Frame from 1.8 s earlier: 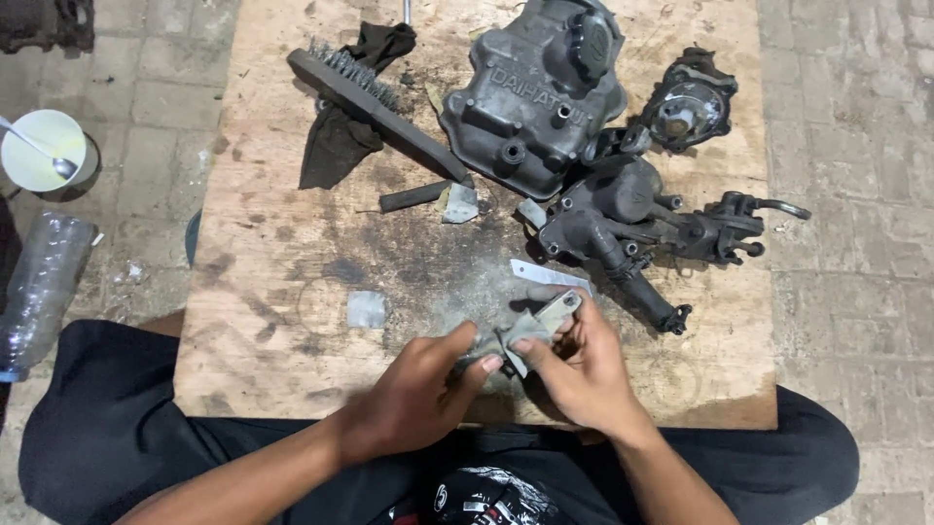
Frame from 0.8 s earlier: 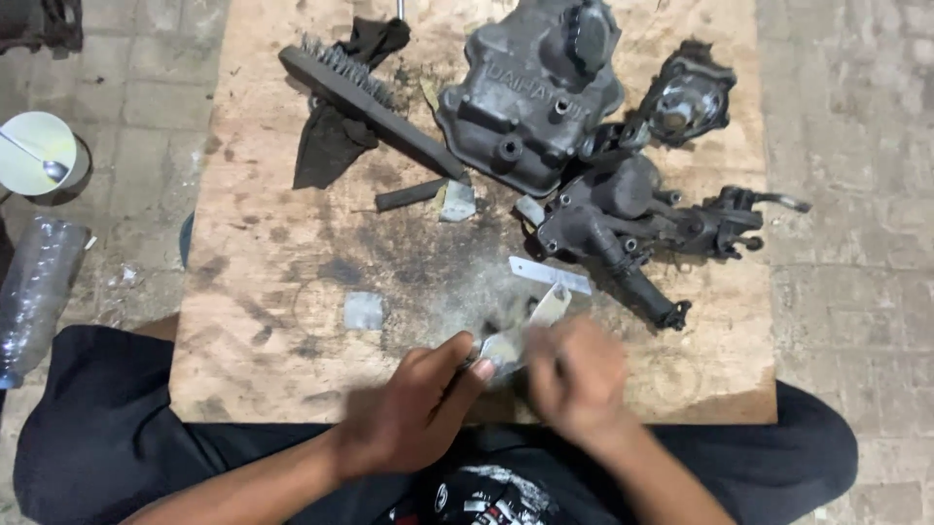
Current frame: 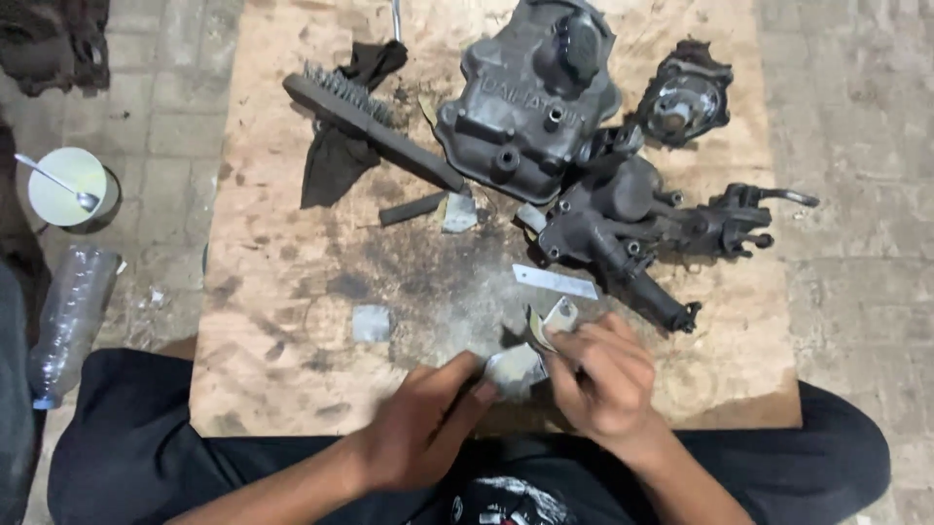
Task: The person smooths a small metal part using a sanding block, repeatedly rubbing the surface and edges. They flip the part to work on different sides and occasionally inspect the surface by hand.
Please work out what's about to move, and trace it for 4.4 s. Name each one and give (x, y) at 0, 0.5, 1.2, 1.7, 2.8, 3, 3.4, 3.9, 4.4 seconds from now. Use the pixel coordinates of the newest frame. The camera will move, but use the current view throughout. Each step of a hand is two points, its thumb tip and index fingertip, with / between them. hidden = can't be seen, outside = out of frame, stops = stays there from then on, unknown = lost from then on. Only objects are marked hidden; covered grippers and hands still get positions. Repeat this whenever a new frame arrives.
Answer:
flat angled metal bracket with holes: (520, 360) (492, 347) (483, 335) (484, 337) (485, 332) (482, 328) (483, 339) stops
folded gray sandpaper sanding block: (540, 332) (579, 297) (508, 327) (519, 322) (516, 306) (527, 298) (506, 325) (502, 336) (494, 333)
left hand: (489, 394)/(481, 404) (471, 377)/(464, 381) (468, 384)/(470, 373) (467, 369)/(459, 370) (465, 371)/(460, 362) (463, 363)/(453, 375) (464, 375)/(466, 346) (481, 386)/(473, 336) (475, 386)/(472, 347)
right hand: (547, 344)/(550, 337) (588, 299)/(597, 299) (512, 323)/(511, 323) (521, 313)/(522, 328) (513, 308)/(518, 320) (530, 287)/(538, 305) (510, 318)/(512, 314) (497, 334)/(493, 332) (493, 332)/(495, 338)

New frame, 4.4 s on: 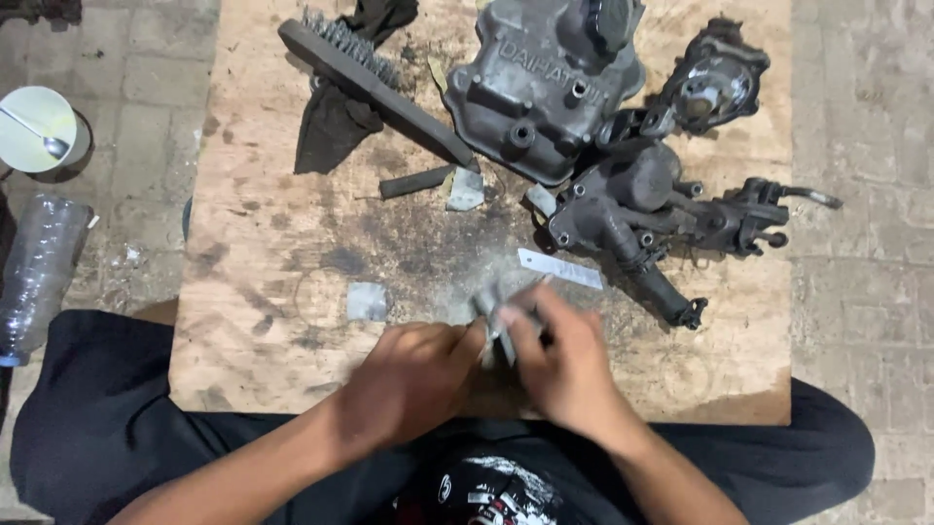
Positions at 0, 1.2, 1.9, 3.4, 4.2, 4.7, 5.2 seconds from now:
flat angled metal bracket with holes: (493, 327) (507, 320) (498, 331) (495, 331) (486, 355) (489, 346) (483, 347)
folded gray sandpaper sanding block: (504, 318) (566, 290) (511, 330) (506, 320) (530, 345) (508, 320) (507, 319)
left hand: (478, 370)/(478, 330) (475, 361)/(484, 329) (469, 366)/(482, 325) (478, 369)/(482, 324) (472, 374)/(469, 361) (473, 369)/(475, 340) (475, 383)/(472, 358)
right hand: (502, 317)/(505, 324) (571, 285)/(575, 292) (523, 325)/(514, 335) (510, 319)/(510, 326) (531, 350)/(532, 345) (499, 331)/(520, 338) (500, 332)/(521, 342)

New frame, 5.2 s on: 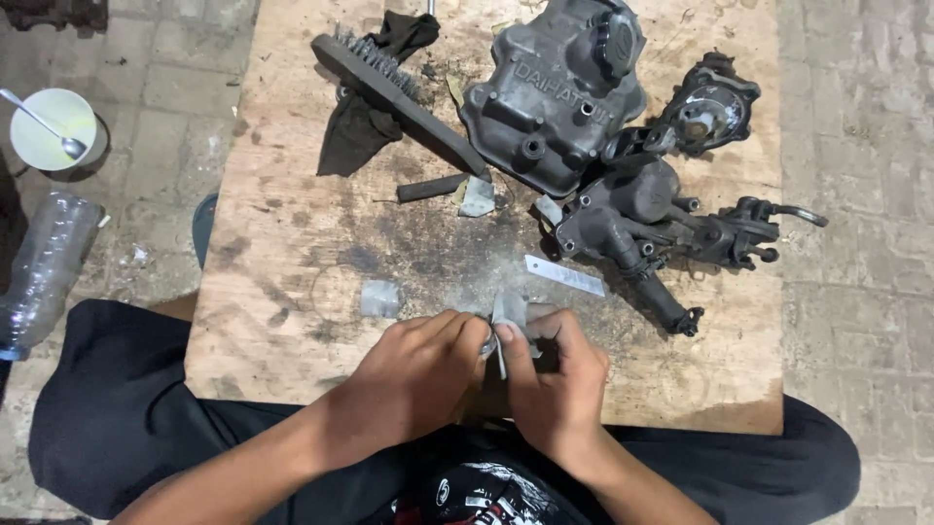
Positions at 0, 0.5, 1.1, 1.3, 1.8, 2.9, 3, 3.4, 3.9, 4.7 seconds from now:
flat angled metal bracket with holes: (489, 344) (497, 321) (507, 311) (510, 315) (523, 312) (527, 325) (524, 324) (501, 327) (499, 321) (485, 324)
folded gray sandpaper sanding block: (511, 319) (563, 273) (577, 272) (600, 270) (591, 274) (563, 297) (557, 294) (527, 306) (549, 300) (549, 311)
left hand: (480, 378)/(479, 353) (463, 377)/(477, 344) (463, 366)/(496, 316) (465, 369)/(476, 350) (508, 409)/(505, 337) (505, 371)/(510, 307) (500, 376)/(509, 305) (491, 404)/(492, 320) (479, 399)/(490, 326) (472, 398)/(488, 328)
right hand: (504, 332)/(523, 341) (559, 278)/(571, 277) (572, 276)/(583, 276) (591, 274)/(608, 261) (581, 278)/(595, 261) (553, 291)/(551, 289) (542, 300)/(548, 302) (524, 327)/(529, 340) (554, 304)/(547, 306) (525, 336)/(556, 292)

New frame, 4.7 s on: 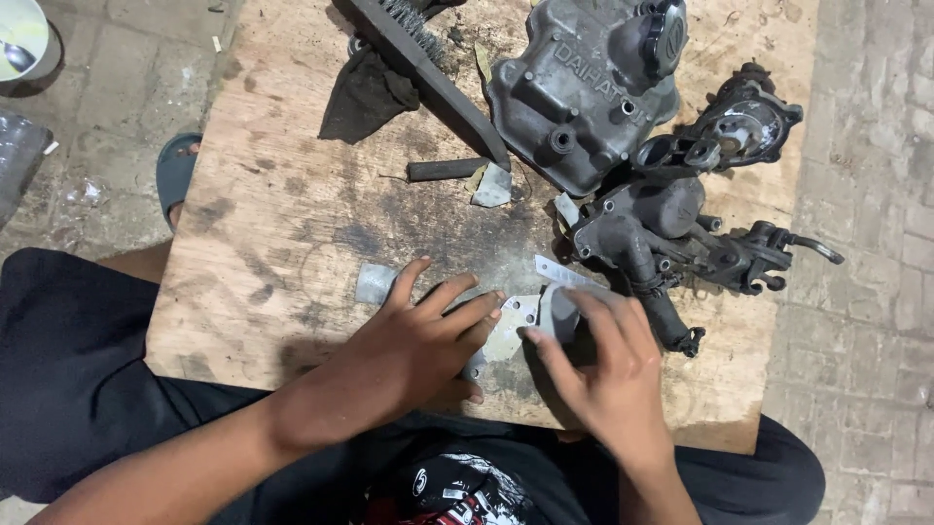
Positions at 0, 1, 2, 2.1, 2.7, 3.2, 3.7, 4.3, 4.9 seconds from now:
flat angled metal bracket with holes: (506, 328) (543, 343) (543, 343) (543, 343) (543, 343) (543, 343) (543, 343) (515, 334) (505, 329)
folded gray sandpaper sanding block: (558, 312) (528, 356) (532, 338) (534, 341) (527, 343) (532, 363) (528, 362) (575, 293) (516, 324)
left hand: (462, 392)/(489, 321) (505, 376)/(528, 349) (501, 358)/(527, 319) (502, 355)/(523, 329) (504, 359)/(502, 345) (510, 381)/(491, 383) (520, 385)/(502, 370) (484, 393)/(470, 349) (463, 383)/(469, 360)
right hand: (529, 335)/(567, 293) (530, 382)/(549, 329) (523, 366)/(545, 313) (528, 365)/(540, 318) (533, 357)/(525, 336) (538, 373)/(527, 351) (519, 360)/(520, 355) (552, 291)/(565, 295) (511, 332)/(506, 331)

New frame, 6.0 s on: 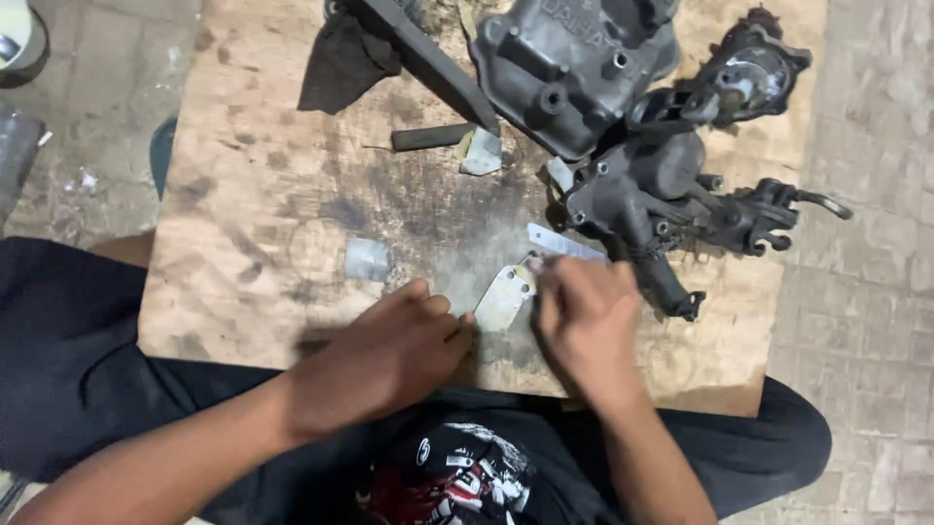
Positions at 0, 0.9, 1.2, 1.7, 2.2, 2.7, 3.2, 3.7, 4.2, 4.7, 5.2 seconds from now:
folded gray sandpaper sanding block: (537, 271) (522, 294) (528, 289) (538, 281) hidden hidden hidden hidden (484, 318) (551, 276) hidden
left hand: (451, 373)/(474, 346) (456, 386)/(459, 372) (449, 381)/(457, 363) (451, 377)/(472, 337) (453, 383)/(460, 364) (456, 382)/(460, 363) (455, 378)/(456, 366) (455, 380)/(449, 373) (458, 381)/(454, 373) stops
right hand: (546, 272)/(543, 278) (533, 312)/(519, 305) (524, 313)/(513, 320) (547, 296)/(541, 299) (512, 333)/(505, 333) (511, 325)/(509, 340) (525, 313)/(515, 308) (539, 311)/(524, 315) (497, 333)/(492, 331) (563, 292)/(560, 291) (539, 318)/(530, 321)

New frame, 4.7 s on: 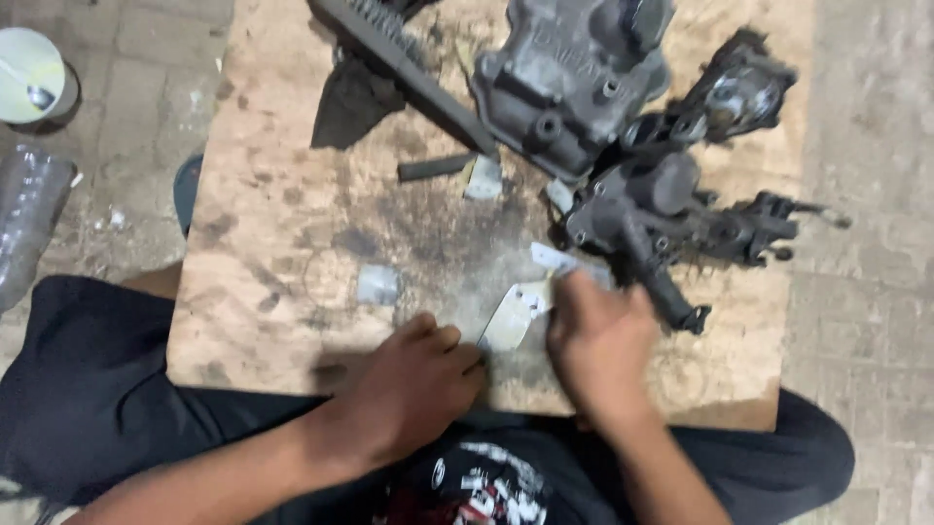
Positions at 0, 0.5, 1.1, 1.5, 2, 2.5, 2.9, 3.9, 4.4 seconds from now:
folded gray sandpaper sanding block: (558, 284) hidden hidden hidden hidden hidden hidden (564, 284) (577, 302)
left hand: (465, 396)/(469, 379) (461, 399)/(470, 378) (464, 404)/(473, 381) (468, 398)/(478, 373) (465, 399)/(469, 379) (467, 396)/(472, 374) (467, 401)/(473, 377) (459, 394)/(465, 378) (506, 399)/(520, 314)
right hand: (571, 299)/(567, 299) (547, 326)/(538, 329) (545, 341)/(535, 347) (547, 313)/(547, 314) (541, 334)/(527, 330) (500, 345)/(493, 341) (525, 325)/(530, 342) (577, 286)/(576, 282) (593, 309)/(611, 284)

